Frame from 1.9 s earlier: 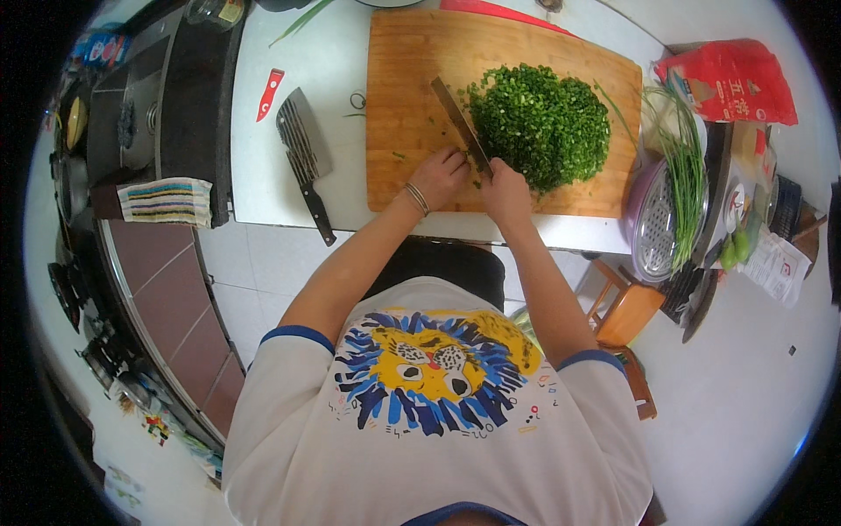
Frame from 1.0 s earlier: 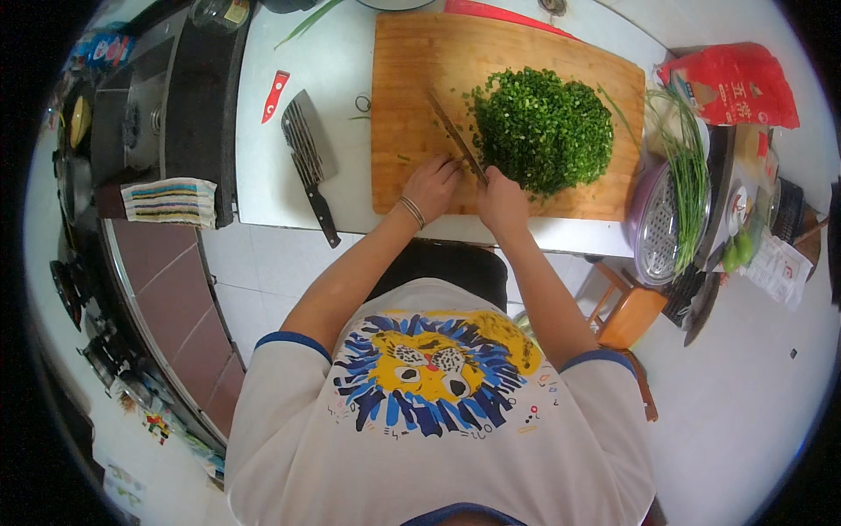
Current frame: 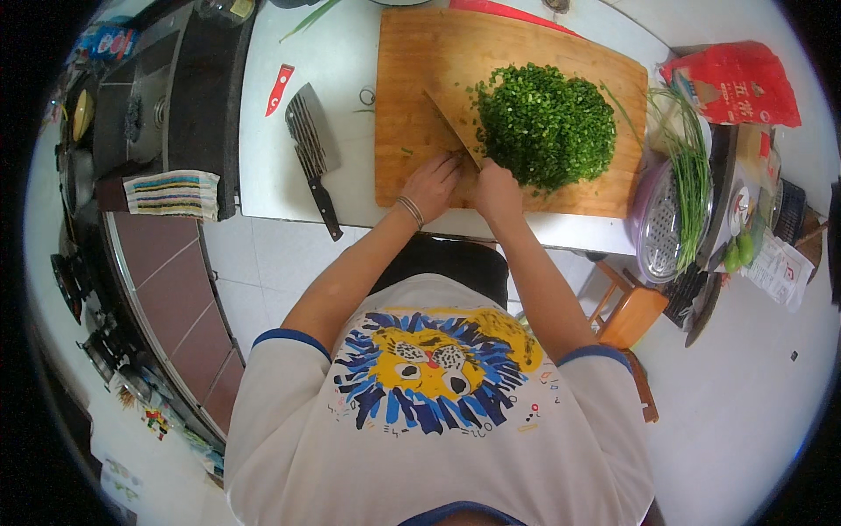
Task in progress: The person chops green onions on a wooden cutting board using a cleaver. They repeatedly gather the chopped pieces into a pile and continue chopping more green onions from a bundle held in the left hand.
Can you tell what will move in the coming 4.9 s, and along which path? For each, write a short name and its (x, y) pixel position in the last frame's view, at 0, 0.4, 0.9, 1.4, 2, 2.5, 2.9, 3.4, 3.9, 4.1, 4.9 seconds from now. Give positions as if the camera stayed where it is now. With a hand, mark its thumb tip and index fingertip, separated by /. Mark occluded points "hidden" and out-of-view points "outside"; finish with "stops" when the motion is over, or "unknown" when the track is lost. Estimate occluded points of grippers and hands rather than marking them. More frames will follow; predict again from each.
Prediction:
cleaver with a yellow wooden handle: (456, 134) (456, 127) (487, 137) (456, 145) (450, 138) (565, 143) (605, 180) (618, 191) (619, 161) (610, 139) (629, 145)
pile of chopped green onions: (545, 125) (545, 125) (545, 125) (545, 125) (545, 125) (542, 128) (560, 134) (579, 138) stops
single thin green onion stalk: (622, 110) (622, 110) (622, 110) (622, 110) (622, 110) (622, 110) (622, 110) (618, 125) (634, 90) (608, 59) hidden
left hand: (449, 188)/(460, 167) (406, 166)/(410, 149) (447, 163)/(447, 156) (434, 169)/(432, 158) (441, 181)/(440, 171) (457, 124)/(456, 117) (521, 107)/(527, 91) (598, 105)/(600, 99) (594, 67)/(608, 63) (557, 56)/(566, 58) (661, 156)/(670, 152)
right hand: (480, 182)/(484, 174) (482, 172)/(484, 164) (496, 183)/(501, 184) (480, 190)/(486, 185) (472, 175)/(476, 174) (556, 185)/(559, 187) (591, 217)/(592, 221) (600, 231)/(602, 234) (599, 201)/(609, 201) (597, 178)/(609, 178) (606, 193)/(619, 183)

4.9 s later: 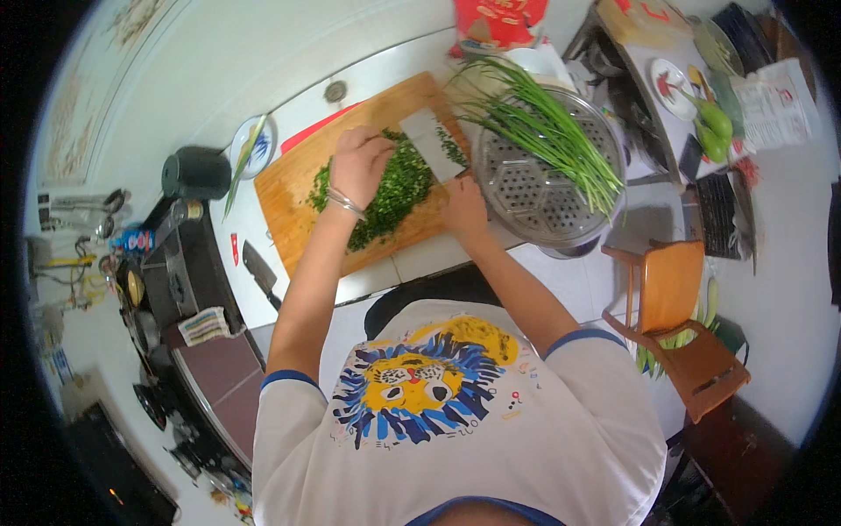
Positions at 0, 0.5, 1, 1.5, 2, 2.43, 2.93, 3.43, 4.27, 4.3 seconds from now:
bundle of long green onions: (548, 131) (549, 133) (547, 142) (523, 152) (520, 166) (485, 130) (402, 123) (361, 129) (305, 179) (305, 179)
left hand: (390, 152)/(389, 142) (554, 167)/(565, 154) (545, 167)/(579, 136) (536, 177)/(546, 161) (532, 181)/(543, 166) (507, 146)/(512, 126) (417, 140)/(407, 109) (375, 143)/(356, 118) (316, 194)/(294, 177) (316, 193)/(294, 177)
right hand: (450, 201)/(456, 184) (592, 214)/(600, 206) (588, 203)/(621, 174) (582, 210)/(595, 187) (583, 213)/(599, 184) (594, 191)/(624, 158) (559, 124)/(549, 105) (530, 123)/(527, 120) (433, 147)/(431, 146) (433, 146)/(431, 145)

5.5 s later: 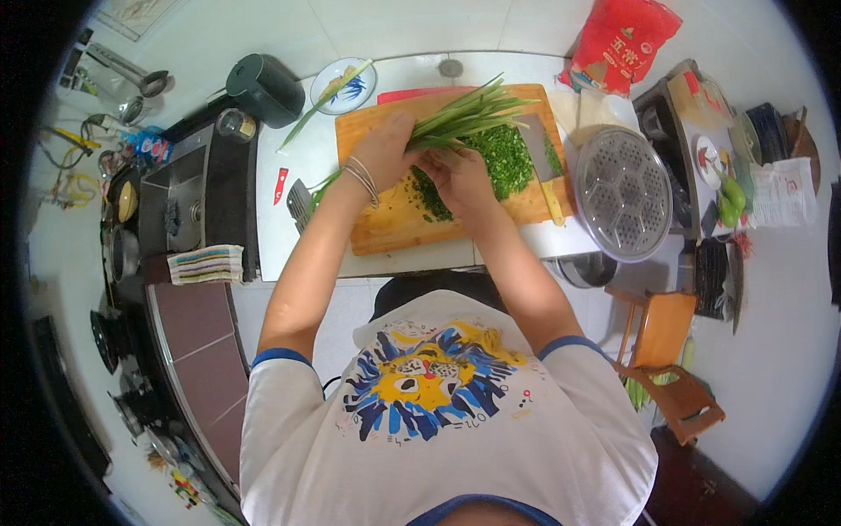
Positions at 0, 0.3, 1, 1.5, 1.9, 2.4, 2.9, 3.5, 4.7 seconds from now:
cleaver with a yellow wooden handle: (540, 155) (540, 155) (536, 147) (453, 161) (419, 200) (438, 190) (450, 180) (473, 169) (478, 185)
bundle of long green onions: (414, 135) (409, 156) (364, 153) (338, 166) (331, 170) (355, 166) (369, 166) (377, 165) (382, 178)
pile of chopped green onions: (486, 164) (486, 164) (486, 164) (486, 164) (469, 165) (474, 162) (482, 158) (495, 149) (494, 147)
left hand: (420, 150)/(413, 127) (405, 168)/(401, 148) (367, 165)/(354, 155) (344, 176)/(329, 172) (335, 183)/(322, 176) (358, 179)/(346, 172) (372, 180)/(359, 172) (380, 179)/(367, 170) (384, 194)/(372, 187)
right hand: (435, 147)/(429, 138) (444, 174)/(432, 165) (536, 186)/(545, 168) (475, 202)/(476, 194) (446, 235)/(449, 234) (464, 217)/(466, 215) (478, 208)/(478, 203) (501, 194)/(499, 186) (514, 204)/(507, 197)

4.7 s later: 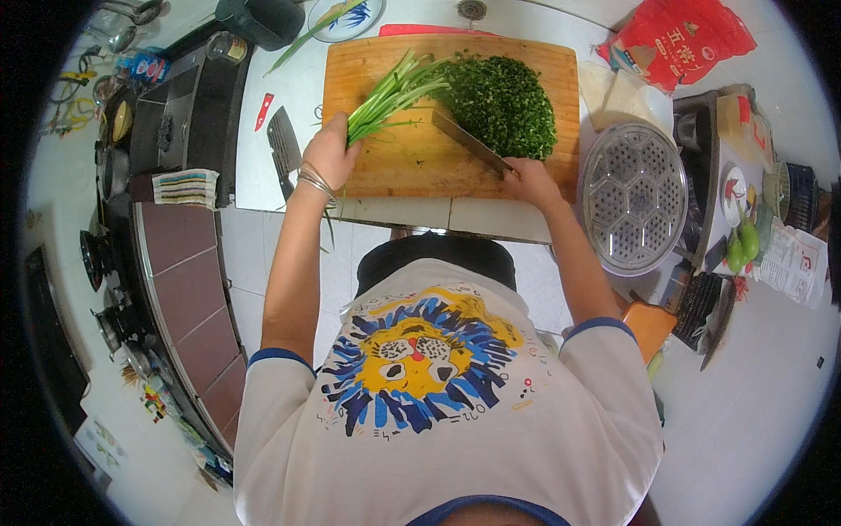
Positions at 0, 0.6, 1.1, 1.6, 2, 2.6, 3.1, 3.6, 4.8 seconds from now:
cleaver with a yellow wooden handle: (472, 143) (393, 140) (425, 94) (455, 95) (485, 113) (480, 126) (415, 133) (379, 142) (381, 141)
bundle of long green onions: (356, 122) (310, 121) (312, 123) (319, 121) (317, 113) (348, 131) (351, 159) (357, 163) (331, 186)
left hand: (356, 140)/(342, 131) (314, 135)/(302, 130) (314, 135)/(304, 125) (320, 133)/(310, 123) (321, 126)/(309, 120) (362, 129)/(356, 118) (380, 161)/(350, 120) (367, 165)/(363, 154) (355, 172)/(345, 168)
right hand: (507, 173)/(502, 164) (428, 168)/(428, 167) (439, 126)/(441, 120) (464, 130)/(464, 127) (492, 153)/(490, 162) (484, 170)/(480, 174) (427, 177)/(433, 175) (399, 178)/(408, 178) (402, 175)/(410, 176)

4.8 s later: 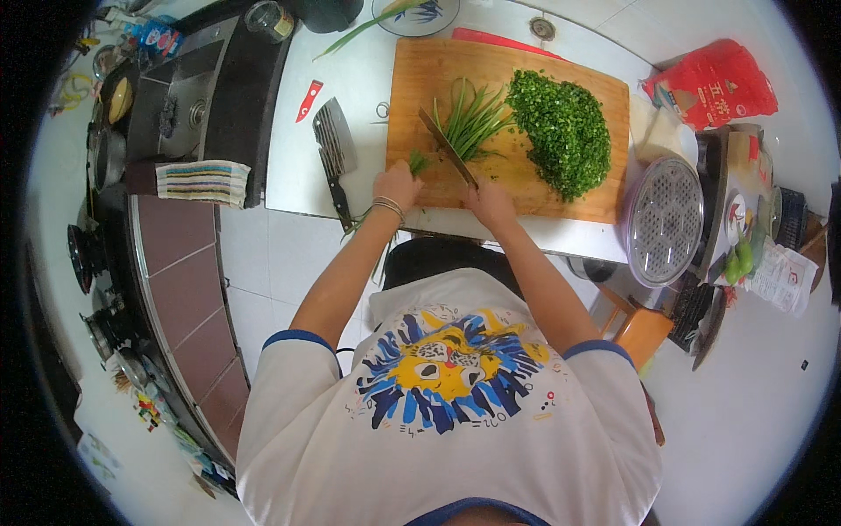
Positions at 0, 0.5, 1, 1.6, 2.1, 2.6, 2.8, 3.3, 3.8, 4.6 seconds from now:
cleaver with a yellow wooden handle: (449, 150) (499, 162) (512, 163) (528, 164) (529, 162) (531, 156) (528, 150) (534, 150) (528, 152) (508, 152)
bundle of long green onions: (392, 192) (400, 83) (421, 76) stops
bunch of short green onion stems: (473, 122) (473, 122) (473, 122) (483, 120) (459, 154) (464, 169) (451, 162) (454, 157) (443, 146) (451, 149)
left hand: (417, 179)/(404, 174) (447, 80)/(441, 67) (462, 79)/(457, 57) (473, 145)/(449, 112) (434, 164)/(440, 144) (430, 167)/(443, 134) (435, 166)/(387, 150) (441, 144)/(407, 129) (457, 154)/(487, 129) (379, 126)/(381, 121)
right hand: (471, 187)/(477, 188) (509, 206)/(510, 208) (519, 210)/(520, 212) (536, 211)/(534, 212) (538, 209)/(537, 212) (539, 200)/(538, 204) (535, 195)/(534, 195) (541, 196)/(539, 195) (531, 199)/(531, 206) (509, 198)/(509, 202)

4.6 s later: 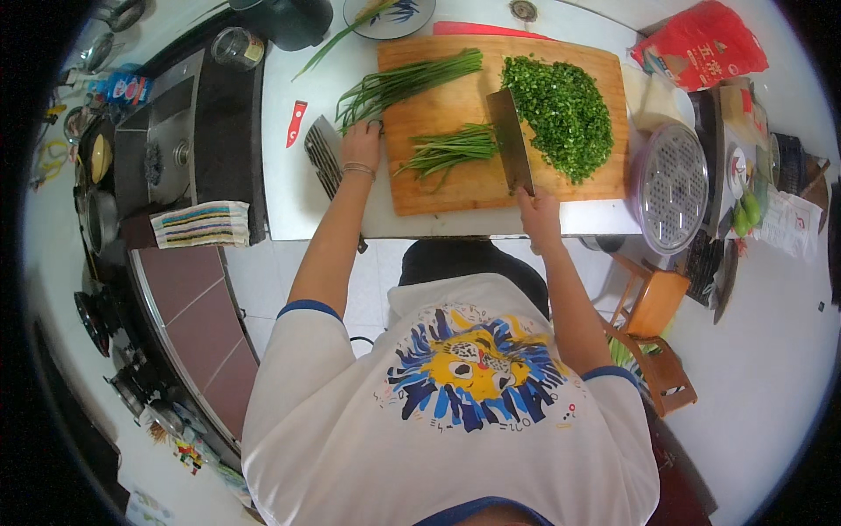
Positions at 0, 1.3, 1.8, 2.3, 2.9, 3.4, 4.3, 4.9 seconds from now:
cleaver with a yellow wooden handle: (511, 143) (527, 139) (534, 150) (533, 149) (538, 154) (539, 156) (565, 155) (571, 155)
left hand: (373, 136)/(374, 130) (430, 141)/(434, 131) (460, 141)/(464, 131) (439, 188)/(437, 180) (430, 217)/(431, 213) (436, 219)/(434, 218) (502, 143)/(508, 132) (502, 187)/(506, 181)
right hand: (520, 190)/(520, 194) (532, 186)/(531, 192) (540, 196)/(537, 200) (541, 196)/(539, 199) (547, 201)/(545, 208) (547, 202)/(546, 208) (567, 202)/(563, 206) (572, 202)/(568, 204)

